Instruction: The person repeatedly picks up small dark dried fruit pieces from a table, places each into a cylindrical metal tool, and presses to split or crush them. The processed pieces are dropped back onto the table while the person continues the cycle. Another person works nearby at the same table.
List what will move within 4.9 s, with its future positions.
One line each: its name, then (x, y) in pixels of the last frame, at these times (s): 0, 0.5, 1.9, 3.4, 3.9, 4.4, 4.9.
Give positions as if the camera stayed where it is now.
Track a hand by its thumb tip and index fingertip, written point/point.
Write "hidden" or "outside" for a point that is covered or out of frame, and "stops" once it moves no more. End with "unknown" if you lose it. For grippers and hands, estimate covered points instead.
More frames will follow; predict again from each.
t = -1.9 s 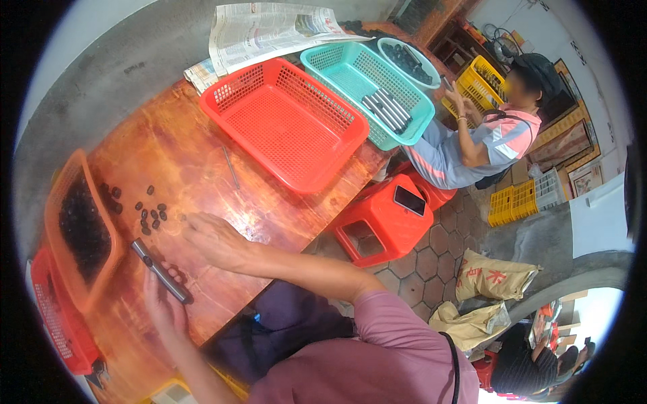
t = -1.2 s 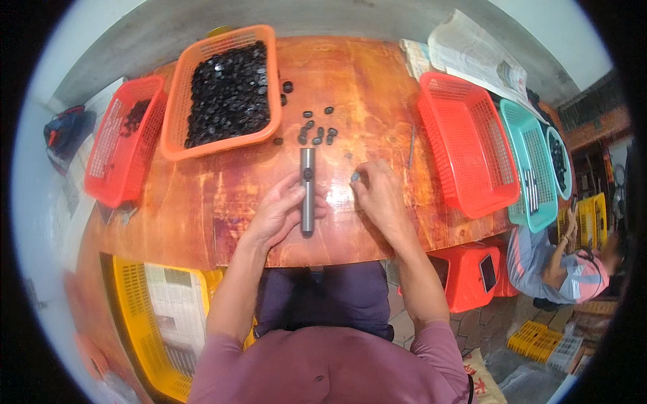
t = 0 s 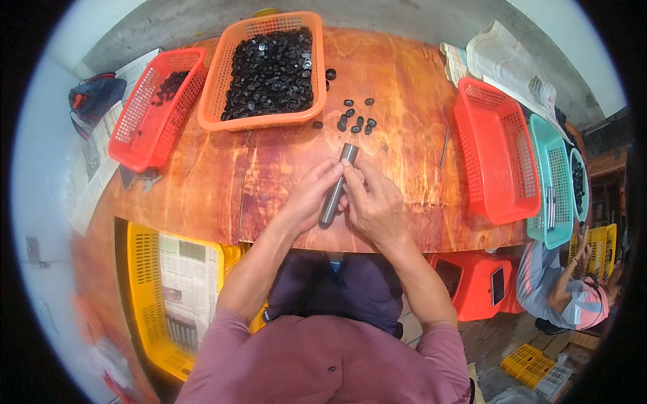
dark metal tube with side hole: (338, 185) (350, 202) (354, 182) (354, 191) (331, 176) (335, 189) (341, 183)
left hand: (339, 163)/(352, 165) (361, 187)/(364, 205) (351, 192)/(355, 175) (352, 198)/(355, 181) (338, 161)/(343, 160) (342, 161)/(354, 174) (352, 172)/(354, 166)
right hand: (349, 185)/(350, 163) (360, 173)/(357, 175) (372, 163)/(373, 164) (357, 153)/(366, 149) (385, 139)/(380, 150) (374, 143)/(373, 153) (370, 150)/(369, 157)

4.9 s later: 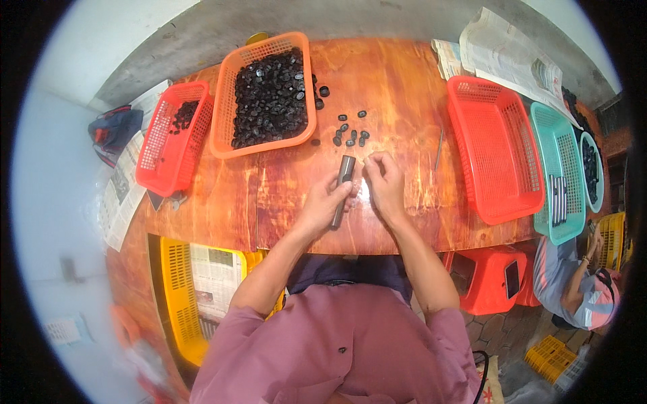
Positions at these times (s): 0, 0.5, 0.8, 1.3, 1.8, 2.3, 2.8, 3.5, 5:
dark metal tube with side hole: (342, 192) (342, 186) (342, 193) (343, 196) (345, 196) (343, 200) (348, 217) (357, 187) (361, 189)
small black oval piece: hidden hidden (385, 172) (388, 176) (347, 183) (344, 185) hidden hidden hidden
left hand: (350, 182)/(354, 176) (352, 186)/(349, 171) (346, 185)/(354, 181) (346, 189)/(354, 178) (349, 198)/(354, 173) (345, 192)/(353, 179) (353, 190)/(364, 204) (362, 194)/(360, 180) (362, 197)/(363, 184)
right hand: (365, 160)/(365, 166) (365, 179)/(371, 175) (387, 177)/(388, 170) (390, 179)/(395, 170) (355, 191)/(355, 177) (351, 195)/(349, 182) (359, 182)/(358, 179) (377, 169)/(373, 165) (365, 152)/(373, 152)

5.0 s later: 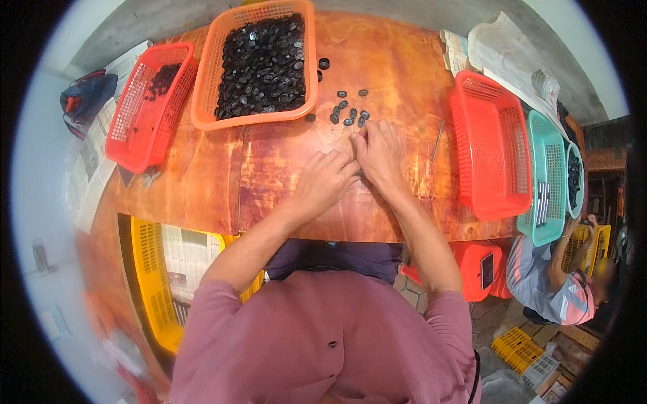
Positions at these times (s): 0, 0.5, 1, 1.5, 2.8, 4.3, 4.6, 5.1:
dark metal tube with side hole: (354, 172) (356, 179) (354, 171) (208, 240) (207, 328) hidden hidden hidden
left hand: (354, 181)/(357, 167) (353, 186)/(356, 171) (351, 180)/(352, 163) (210, 243)/(212, 235) (211, 326)/(210, 326) (280, 208)/(273, 186) (275, 205)/(267, 183) (265, 202)/(259, 181)
right hand: (361, 133)/(368, 134) (363, 137)/(368, 136) (364, 126)/(369, 129) (399, 105)/(395, 113) (409, 158)/(409, 156) (401, 197)/(410, 194) (397, 201)/(406, 198) (391, 203)/(401, 198)

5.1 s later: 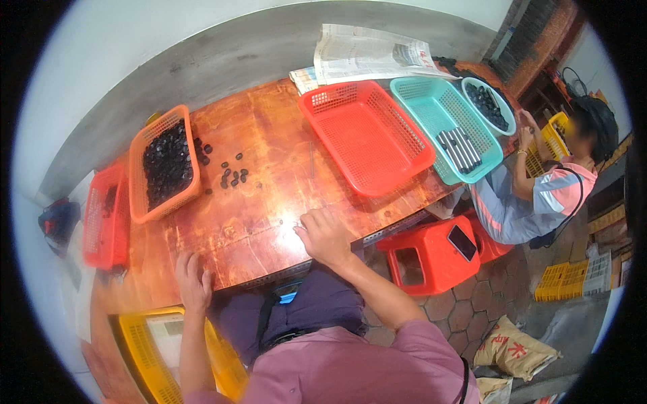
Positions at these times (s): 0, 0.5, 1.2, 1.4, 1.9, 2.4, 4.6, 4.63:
bunch of three shiny metal tubes: (465, 147) (465, 147) (457, 137) (441, 104) (355, 155) stops
bunch of three shiny metal tubes: (452, 153) (452, 153) (452, 153) (453, 151) (456, 149) (458, 147) (377, 135) (377, 135)
left hand: (207, 270)/(196, 255) (206, 272)/(197, 256) (208, 277)/(199, 263) (207, 277)/(199, 264) (205, 278)/(197, 267) (201, 280)/(195, 269) (207, 258)/(193, 235) (208, 260)/(191, 237)
right hand: (298, 230)/(305, 221) (459, 142)/(467, 134) (452, 148)/(460, 140) (440, 129)/(447, 115) (439, 119)/(443, 108) (459, 156)/(470, 143) (358, 266)/(352, 234) (360, 269)/(351, 237)

